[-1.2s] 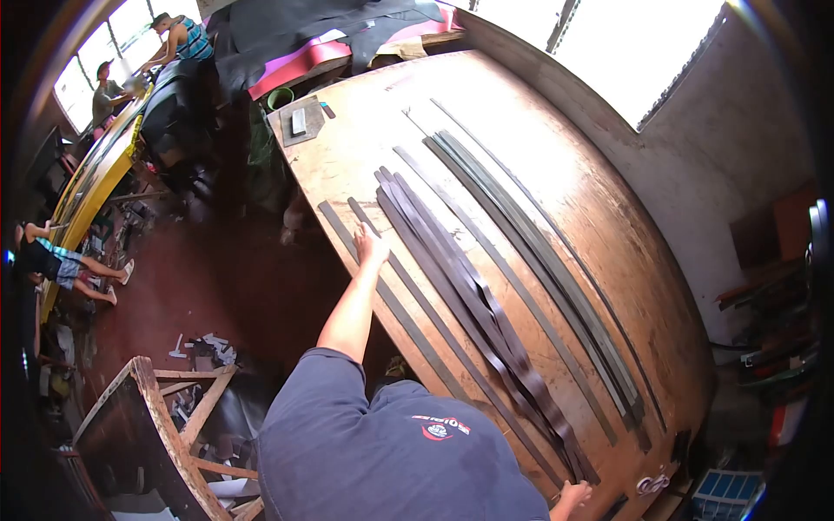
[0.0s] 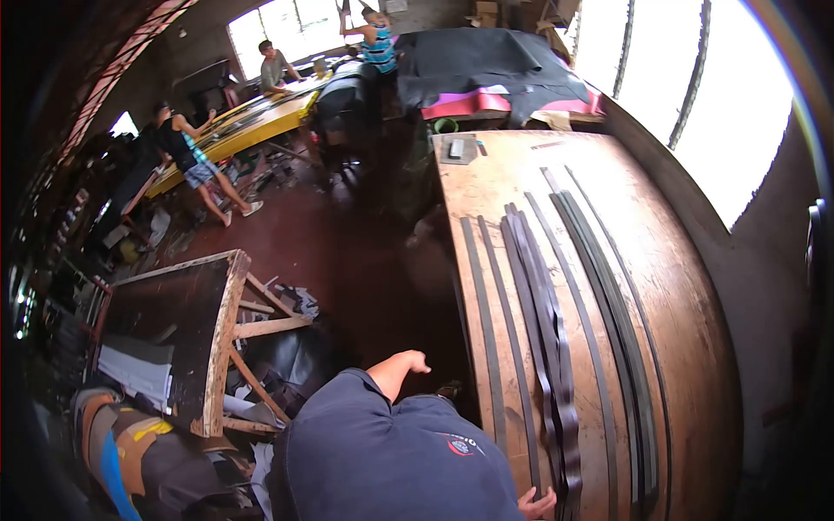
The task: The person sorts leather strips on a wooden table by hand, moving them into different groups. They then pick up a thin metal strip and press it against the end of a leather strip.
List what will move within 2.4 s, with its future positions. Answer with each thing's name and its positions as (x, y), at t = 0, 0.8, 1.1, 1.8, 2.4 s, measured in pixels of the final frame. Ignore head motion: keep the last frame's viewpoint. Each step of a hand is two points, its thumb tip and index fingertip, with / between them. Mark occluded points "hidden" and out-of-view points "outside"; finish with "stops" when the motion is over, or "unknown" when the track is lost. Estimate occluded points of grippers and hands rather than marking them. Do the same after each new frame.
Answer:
narrow dark leather strip: (516, 349) (497, 284) (489, 249) (488, 256) (486, 270)
left hand: (430, 372)/(421, 364) (453, 245)/(440, 239) (455, 216)/(439, 221) (456, 217)/(446, 218) (458, 216)/(444, 218)
right hand: (536, 489)/(548, 488) (494, 295)/(501, 285) (485, 248)/(492, 241) (480, 230)/(481, 225) (470, 236)/(471, 231)

